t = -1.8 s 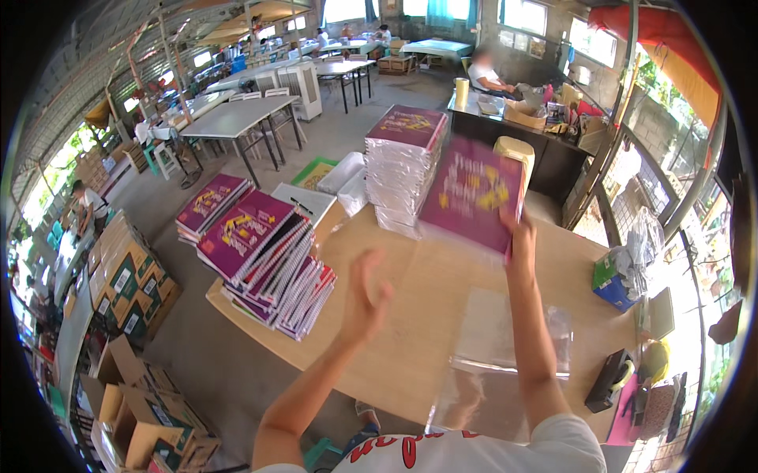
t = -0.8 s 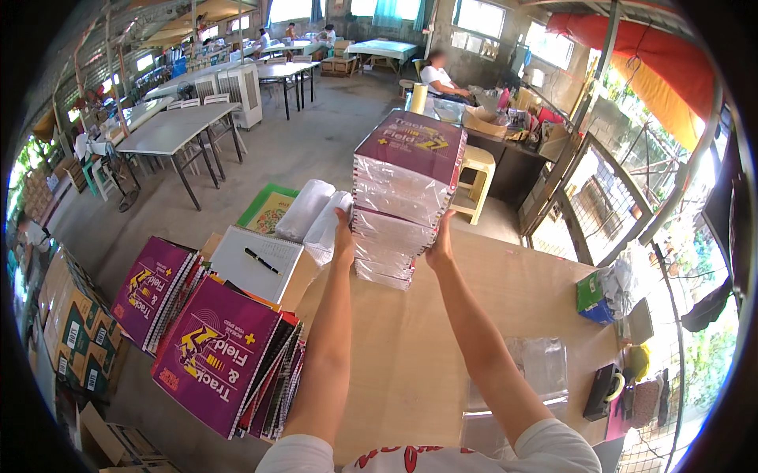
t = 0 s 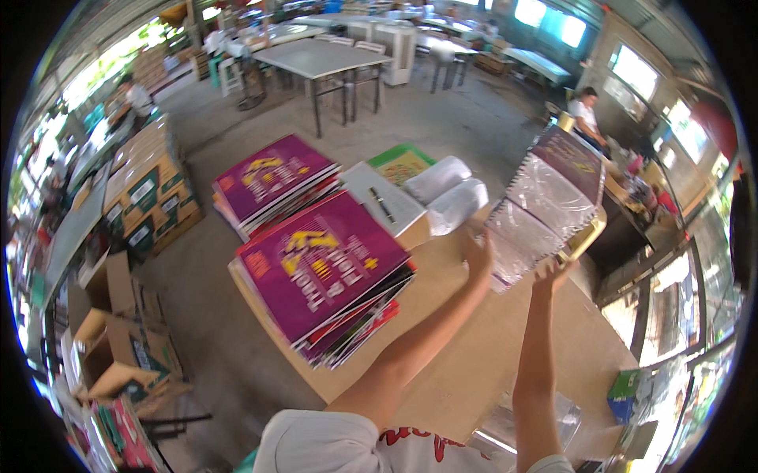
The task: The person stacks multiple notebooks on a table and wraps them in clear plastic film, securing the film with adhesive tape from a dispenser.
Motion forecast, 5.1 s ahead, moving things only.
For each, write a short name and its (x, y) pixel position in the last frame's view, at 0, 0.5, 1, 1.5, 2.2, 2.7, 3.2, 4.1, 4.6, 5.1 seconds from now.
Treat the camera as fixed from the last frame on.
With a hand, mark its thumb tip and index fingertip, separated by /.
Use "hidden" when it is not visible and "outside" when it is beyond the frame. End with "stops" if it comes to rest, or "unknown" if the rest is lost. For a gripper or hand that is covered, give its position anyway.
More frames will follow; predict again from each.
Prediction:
bunch of spiral notebooks: (324, 265) (324, 265) (423, 255) (442, 276) (451, 277) (441, 269) (442, 257) (452, 239) (494, 458) outside
left hand: (486, 228)/(465, 220) (251, 239)/(286, 242) (328, 205)/(349, 228) (374, 234)/(381, 246) (364, 244)/(364, 249) (348, 253)/(348, 249) (390, 249)/(396, 245) (398, 242)/(399, 201) (469, 468)/outside outside
right hand: (575, 261)/(566, 260) (434, 267)/(414, 274) (428, 259)/(418, 264) (442, 277)/(426, 269) (467, 281)/(459, 272) (446, 269)/(442, 261) (445, 257)/(438, 246) (470, 244)/(456, 230) (537, 460)/(527, 438) outside

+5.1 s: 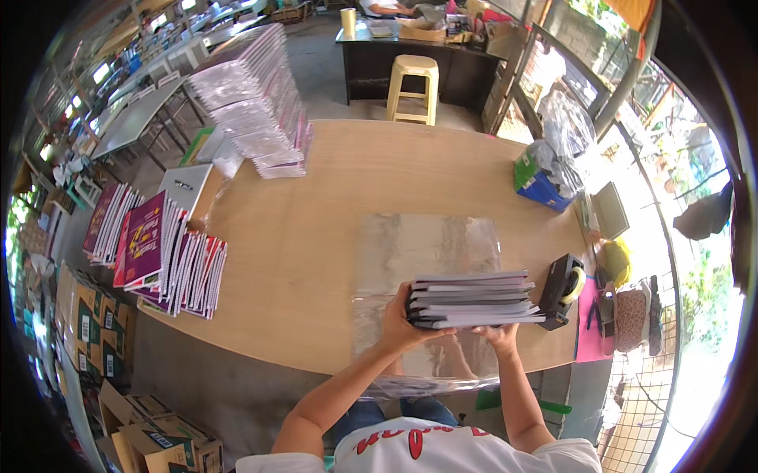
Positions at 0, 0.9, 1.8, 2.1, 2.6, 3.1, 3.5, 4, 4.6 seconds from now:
bunch of spiral notebooks: (471, 300) (464, 303) (439, 295) stops
clear plastic film sheet: (426, 296) (426, 296) (426, 296) (426, 296) (427, 301) (434, 307) (436, 308) (445, 278) (442, 271)
left hand: (453, 332)/(427, 287) (441, 328)/(421, 276) (420, 316)/(425, 322) (419, 320)/(416, 322) (422, 361)/(421, 362) (431, 372)/(423, 365) (427, 364)/(426, 359) (424, 383)/(433, 363) (459, 334)/(462, 304)
right hand: (473, 332)/(490, 294) (465, 339)/(488, 293) (426, 271)/(440, 265) (423, 270)/(434, 256) (440, 386)/(445, 352) (455, 363)/(455, 360) (465, 365)/(467, 360) (493, 281)/(495, 280) (424, 245)/(435, 254)

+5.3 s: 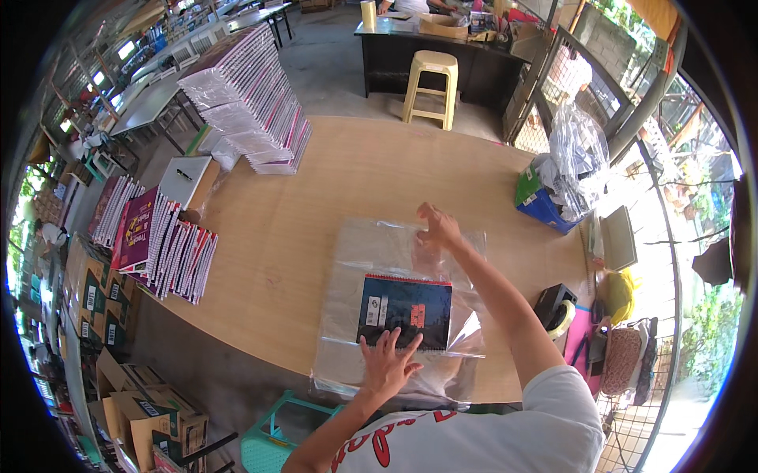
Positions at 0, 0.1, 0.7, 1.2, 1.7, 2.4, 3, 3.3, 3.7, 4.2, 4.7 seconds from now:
bunch of spiral notebooks: (405, 313) (405, 313) (405, 313) (405, 313) (405, 313) (405, 313) (405, 313) (405, 313) (405, 313) (409, 323) (414, 335)
clear plastic film sheet: (403, 290) (408, 290) (408, 304) (406, 302) (410, 305) (412, 309) (411, 308) (407, 310) (408, 314) (407, 320) (413, 338)
strip of clear tape: hidden hidden hidden hidden hidden hidden (546, 350) (500, 346) (415, 335) hidden hidden
left hand: (421, 366)/(421, 336) (422, 361)/(421, 330) (423, 353)/(421, 325) (420, 355)/(413, 320) (412, 353)/(406, 315) (392, 348)/(405, 320) (388, 346)/(399, 319) (390, 346)/(399, 319) (390, 349)/(390, 313) (389, 341)/(388, 334) (405, 355)/(357, 321)
right hand: (420, 232)/(419, 223) (424, 229)/(422, 220) (423, 285)/(422, 277) (414, 323)/(408, 316) (410, 331)/(411, 325) (493, 300)/(516, 291) (545, 350)/(539, 355) (494, 346)/(495, 336) (416, 337)/(453, 299) (394, 306)/(410, 273) (429, 371)/(468, 316)

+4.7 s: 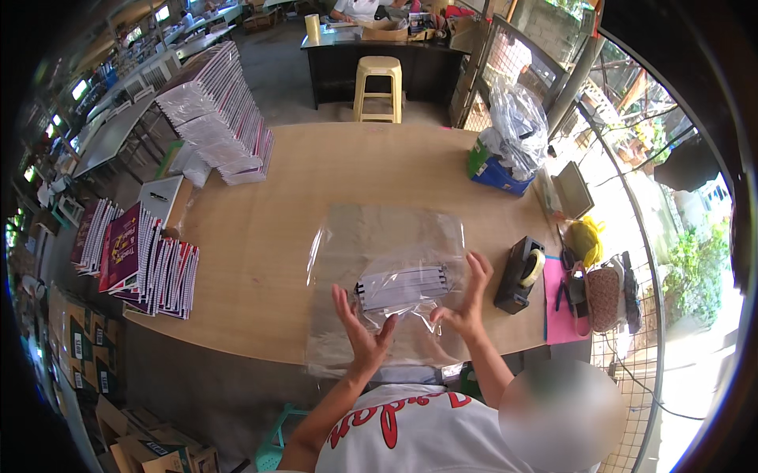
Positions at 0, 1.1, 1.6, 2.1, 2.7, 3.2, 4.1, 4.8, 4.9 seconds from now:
strip of clear tape: hidden hidden hidden hidden (524, 289) (475, 278) (405, 285) (428, 284) (415, 281)
left hand: (397, 315)/(347, 291) (386, 348)/(393, 301) (378, 347)/(410, 303) (381, 341)/(403, 296) (371, 343)/(401, 296) (373, 342)/(403, 298) (402, 311)/(405, 294) (399, 303)/(404, 294) (401, 305)/(405, 293)
right hand: (423, 319)/(445, 264) (466, 290)/(441, 280) (408, 288)/(404, 281) (408, 280)/(413, 224) (524, 291)/(522, 297) (476, 289)/(470, 290) (409, 285)/(407, 291) (431, 283)/(431, 284) (419, 283)/(416, 285)

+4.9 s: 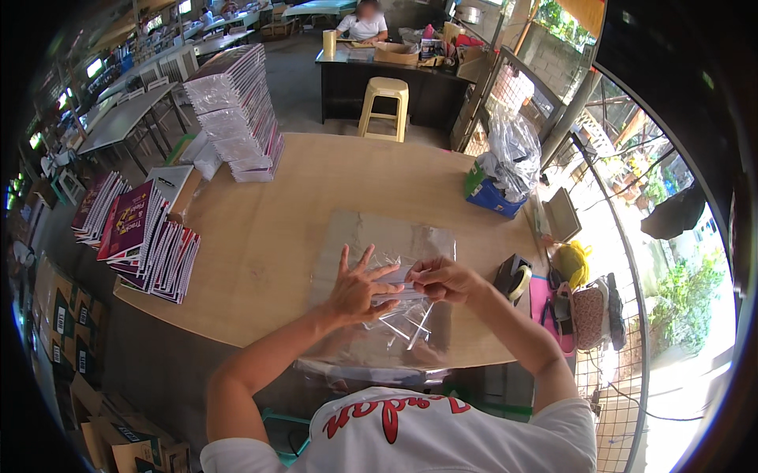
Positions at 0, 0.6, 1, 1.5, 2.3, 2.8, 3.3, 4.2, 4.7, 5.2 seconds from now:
strip of clear tape: (409, 279) (392, 289) (415, 282) (398, 273) hidden hidden hidden hidden hidden hidden
left hand: (393, 302)/(398, 292) (392, 300)/(394, 292) (393, 304)/(395, 291) (373, 338)/(401, 294) (386, 249)/(369, 211) (387, 307)/(389, 301) (390, 317)/(391, 298) (369, 336)/(398, 302) (388, 249)/(386, 218) (382, 285)/(377, 277)
right hand: (413, 280)/(410, 283) (399, 284)/(396, 290) (417, 285)/(419, 285) (391, 279)/(407, 273) (446, 289)/(457, 266) (420, 307)/(416, 294) (410, 280)/(392, 265) (391, 287)/(380, 261) (388, 287)/(405, 216) (384, 285)/(407, 212)

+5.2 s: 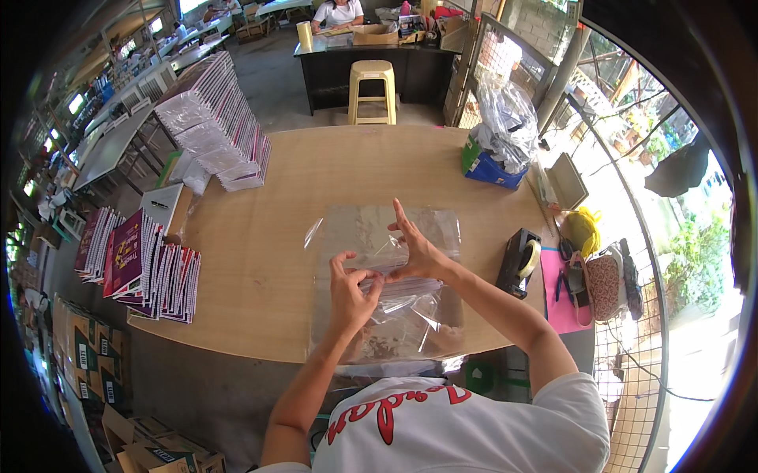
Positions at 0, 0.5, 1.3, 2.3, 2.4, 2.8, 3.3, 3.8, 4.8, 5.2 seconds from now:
left hand: (382, 281)/(376, 274) (383, 279)/(382, 271) (359, 288)/(370, 288) (405, 320)/(387, 293) (403, 317)/(389, 295) (391, 295)/(383, 294) (378, 297)/(369, 288) (385, 308)/(372, 293) (384, 281)/(384, 271) (382, 284)/(385, 264)
right hand: (385, 281)/(399, 200) (389, 282)/(402, 199) (389, 283)/(385, 221) (402, 267)/(411, 204) (412, 262)/(421, 200) (414, 284)/(422, 277) (415, 280)/(423, 271) (414, 294)/(419, 279) (414, 276)/(407, 254) (407, 309)/(401, 298)

